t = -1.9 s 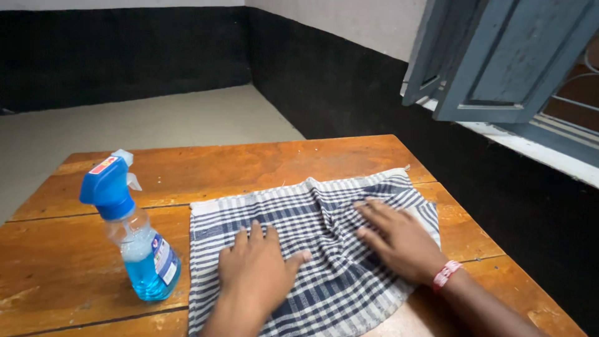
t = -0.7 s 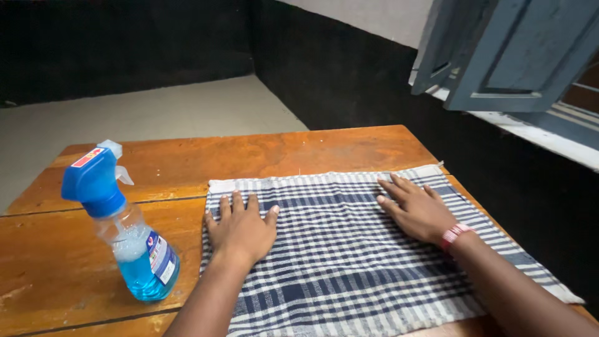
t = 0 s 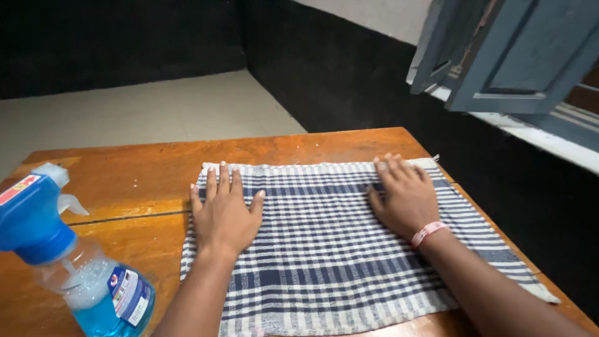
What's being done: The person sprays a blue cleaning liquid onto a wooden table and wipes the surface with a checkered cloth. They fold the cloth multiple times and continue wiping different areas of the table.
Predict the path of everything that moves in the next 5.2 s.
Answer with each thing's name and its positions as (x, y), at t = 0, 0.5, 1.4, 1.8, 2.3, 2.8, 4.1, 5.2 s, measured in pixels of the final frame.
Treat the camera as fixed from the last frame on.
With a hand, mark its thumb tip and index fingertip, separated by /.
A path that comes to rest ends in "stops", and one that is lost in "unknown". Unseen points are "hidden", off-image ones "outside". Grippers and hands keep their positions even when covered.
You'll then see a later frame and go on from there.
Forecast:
blue and white checkered cloth: (337, 242) (342, 244) (298, 265) (265, 262) (276, 266) (280, 267) (310, 259) (324, 261)
left hand: (263, 196)/(239, 171) (283, 259)/(252, 225) (227, 229)/(235, 223) (231, 238)/(218, 219) (220, 259)/(222, 230) (254, 305)/(230, 252) (316, 294)/(300, 297) (249, 268)/(249, 268)
right hand: (364, 192)/(377, 168) (436, 235)/(449, 209) (362, 198)/(365, 201) outside/(258, 313) outside/(312, 328) (387, 324)/(375, 302) (374, 237)/(378, 198) (433, 281)/(428, 275)

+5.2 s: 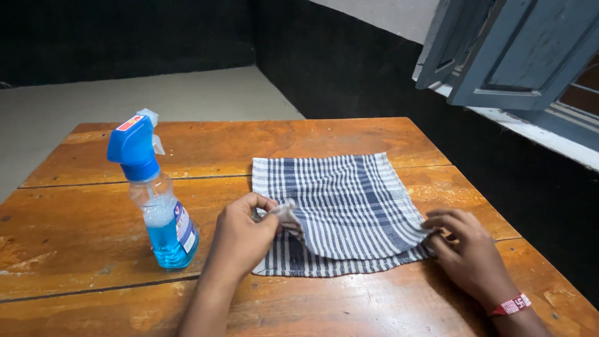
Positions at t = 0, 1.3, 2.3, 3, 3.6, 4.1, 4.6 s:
left hand: (274, 213)/(273, 215) (273, 165)/(258, 160) (273, 160)/(268, 145) (311, 178)/(293, 153) (303, 181)/(279, 159) (309, 181)/(292, 157) (311, 185)/(286, 165)
right hand: (427, 234)/(423, 230) (423, 161)/(427, 163) (394, 167)/(396, 143) (367, 178)/(376, 156) (357, 179)/(360, 156) (377, 178)/(387, 156) (380, 185)/(389, 170)

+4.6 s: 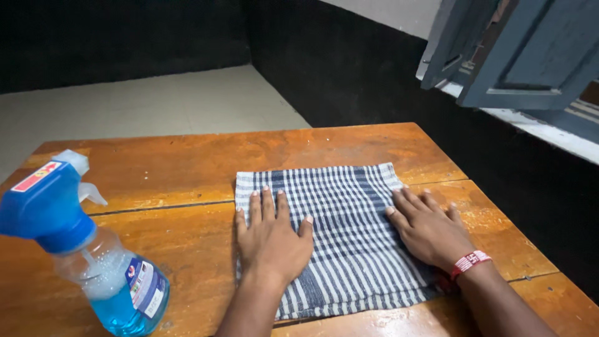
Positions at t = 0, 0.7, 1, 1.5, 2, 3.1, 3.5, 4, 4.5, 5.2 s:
blue and white checkered cloth: (335, 239) (341, 237) (342, 240) (334, 237) (338, 238) (337, 248) (336, 248) (338, 244) (337, 237) (331, 194)
left hand: (306, 217)/(277, 191) (321, 223)/(275, 191) (317, 222)/(273, 190) (309, 222)/(267, 189) (318, 250)/(280, 219) (254, 292)/(217, 280) (252, 286)/(235, 263) (252, 260)/(245, 241) (241, 264)/(251, 240) (248, 159)/(241, 157)
right hand: (388, 213)/(397, 192) (350, 177)/(359, 183) (334, 195)/(334, 175) (381, 244)/(381, 210) (449, 255)/(439, 233) (453, 277)/(450, 259) (445, 280)/(450, 259) (469, 306)/(461, 296) (456, 280)/(444, 262) (412, 162)/(415, 154)

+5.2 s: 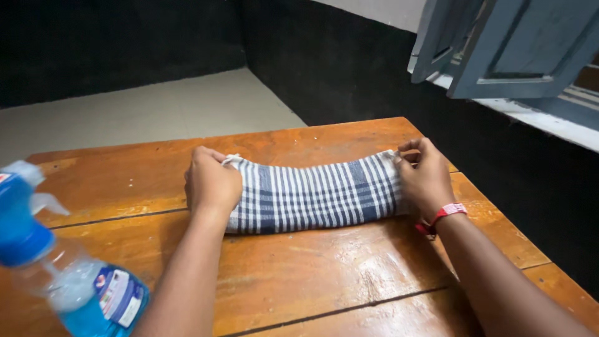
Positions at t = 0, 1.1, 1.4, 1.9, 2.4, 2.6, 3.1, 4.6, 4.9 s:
blue and white checkered cloth: (316, 195) (306, 199) (307, 213) (308, 209) (306, 209) (314, 207) (338, 200) (305, 205) (305, 206)
left hand: (227, 162)/(221, 160) (281, 211)/(248, 189) (290, 232)/(243, 209) (294, 223)/(258, 196) (291, 223)/(256, 196) (297, 223)/(263, 193) (292, 197)/(282, 188) (272, 207)/(266, 189) (275, 209)/(267, 190)
right hand: (399, 157)/(403, 149) (382, 191)/(394, 172) (384, 195)/(405, 196) (390, 192)/(400, 183) (385, 193)/(388, 166) (399, 178)/(403, 161) (393, 157)/(402, 131) (351, 207)/(337, 195) (352, 207)/(337, 203)

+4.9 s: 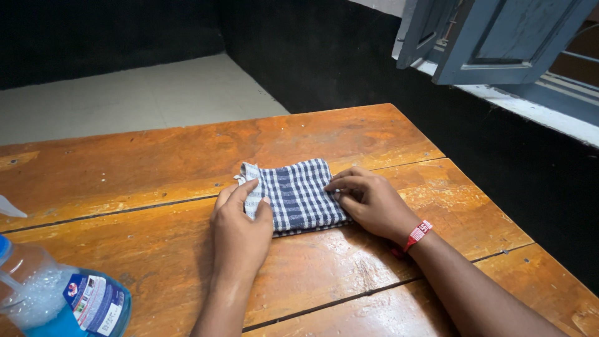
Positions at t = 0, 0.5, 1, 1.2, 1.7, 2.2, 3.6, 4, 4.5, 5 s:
blue and white checkered cloth: (295, 197) (303, 213) (313, 242) (328, 242) (325, 252) (394, 213) (382, 169) (286, 208) (450, 195) (311, 284)
left hand: (264, 200)/(256, 182) (264, 203)/(251, 180) (269, 196)/(261, 185) (266, 190)/(263, 191) (239, 186)/(238, 181) (234, 183)/(232, 179) (219, 183)/(227, 178) (224, 187)/(227, 183) stops
right hand: (341, 197)/(327, 193) (332, 222)/(344, 227) (298, 228)/(290, 197) (326, 231)/(309, 212) (271, 262)/(265, 218) (351, 198)/(348, 176) (354, 156)/(354, 142) (248, 218)/(243, 188) (415, 177)/(419, 159) (281, 303)/(265, 269)

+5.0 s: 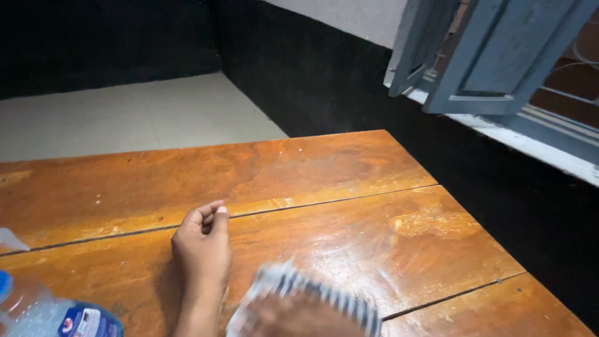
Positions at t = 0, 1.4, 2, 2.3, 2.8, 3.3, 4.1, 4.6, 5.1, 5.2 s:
blue and white checkered cloth: (304, 314) (397, 200) (243, 196) (270, 159) (397, 161) (335, 223) (318, 162) (317, 267) (321, 274) (273, 227)
left hand: (222, 209)/(223, 204) (219, 196)/(218, 193) (203, 203)/(210, 184) (212, 207)/(215, 195) (246, 203)/(228, 193) (240, 205)/(222, 197) (243, 219)/(248, 218) (231, 215)/(229, 207) (386, 259)/(325, 217) (318, 237)/(285, 208)
right hand: (273, 334)/(257, 298) (356, 190)/(367, 173) (202, 202)/(202, 175) (238, 153)/(244, 138) (366, 150)/(371, 139) (313, 224)/(308, 201) (288, 158)/(291, 141) (285, 292)/(270, 255) (378, 195)/(376, 185) (375, 204)/(374, 193)

